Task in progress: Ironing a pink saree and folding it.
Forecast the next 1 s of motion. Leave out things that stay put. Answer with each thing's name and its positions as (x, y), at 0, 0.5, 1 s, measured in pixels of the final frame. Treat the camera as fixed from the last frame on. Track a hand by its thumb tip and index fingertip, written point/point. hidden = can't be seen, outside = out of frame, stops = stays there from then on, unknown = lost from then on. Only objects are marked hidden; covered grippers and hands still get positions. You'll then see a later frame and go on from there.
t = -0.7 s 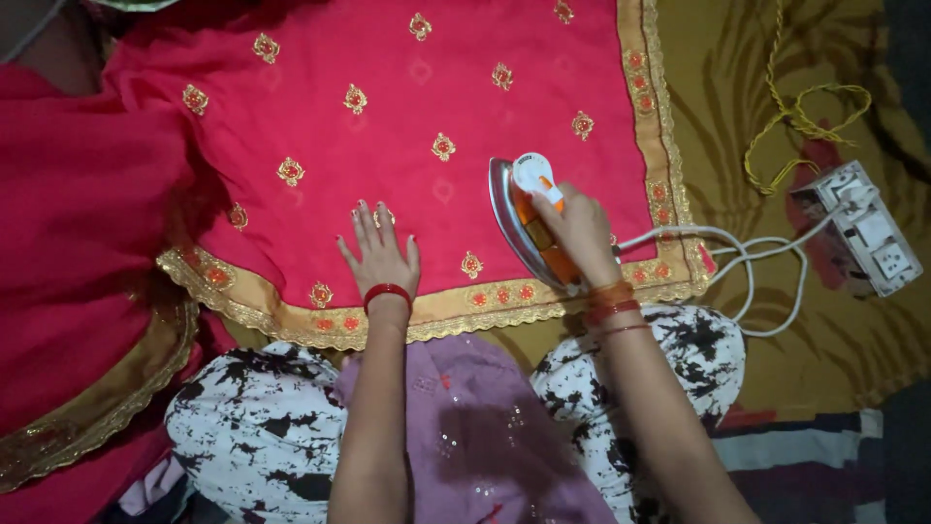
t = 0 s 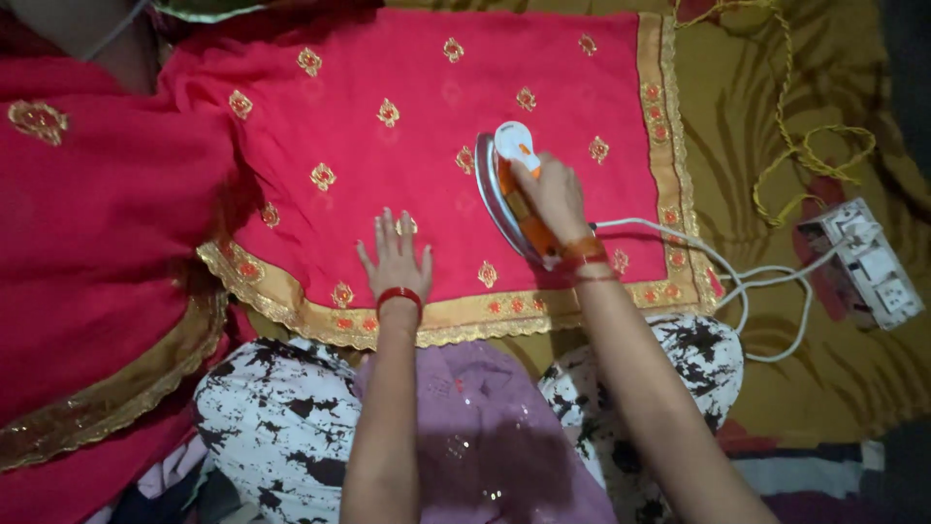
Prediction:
white and orange electric iron: (519, 195) (501, 240) (479, 226)
left hand: (427, 250)/(399, 214) (423, 252)/(390, 219) (412, 260)/(369, 220)
right hand: (515, 164)/(530, 169) (489, 236)/(508, 208) (459, 208)/(483, 195)

